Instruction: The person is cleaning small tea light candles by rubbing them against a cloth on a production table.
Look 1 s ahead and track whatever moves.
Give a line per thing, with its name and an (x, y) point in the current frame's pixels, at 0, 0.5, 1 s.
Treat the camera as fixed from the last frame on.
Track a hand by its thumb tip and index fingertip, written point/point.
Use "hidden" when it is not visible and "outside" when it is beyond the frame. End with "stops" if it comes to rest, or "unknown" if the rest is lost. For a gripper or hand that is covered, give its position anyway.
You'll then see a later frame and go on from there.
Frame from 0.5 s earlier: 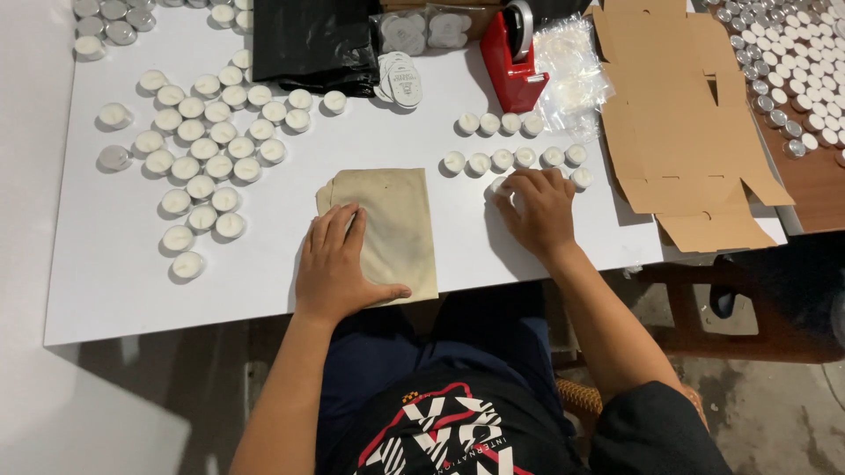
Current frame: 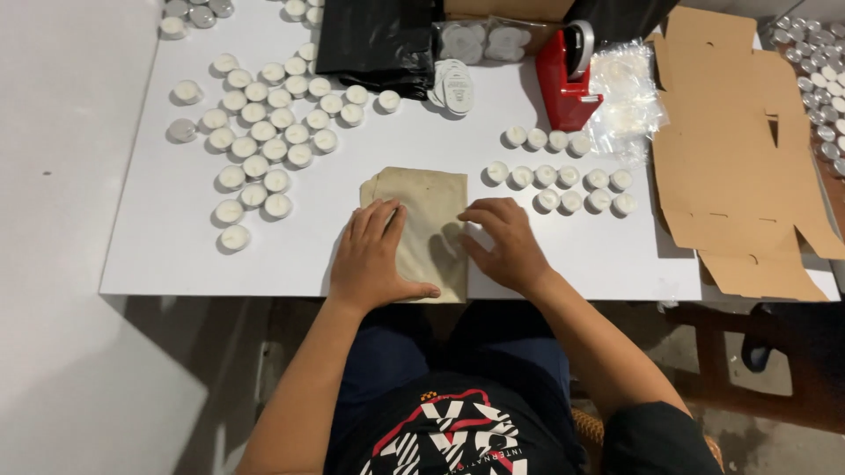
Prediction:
right hand: (462, 235)/(460, 218) (388, 177)/(382, 166) (340, 166)/(327, 142)

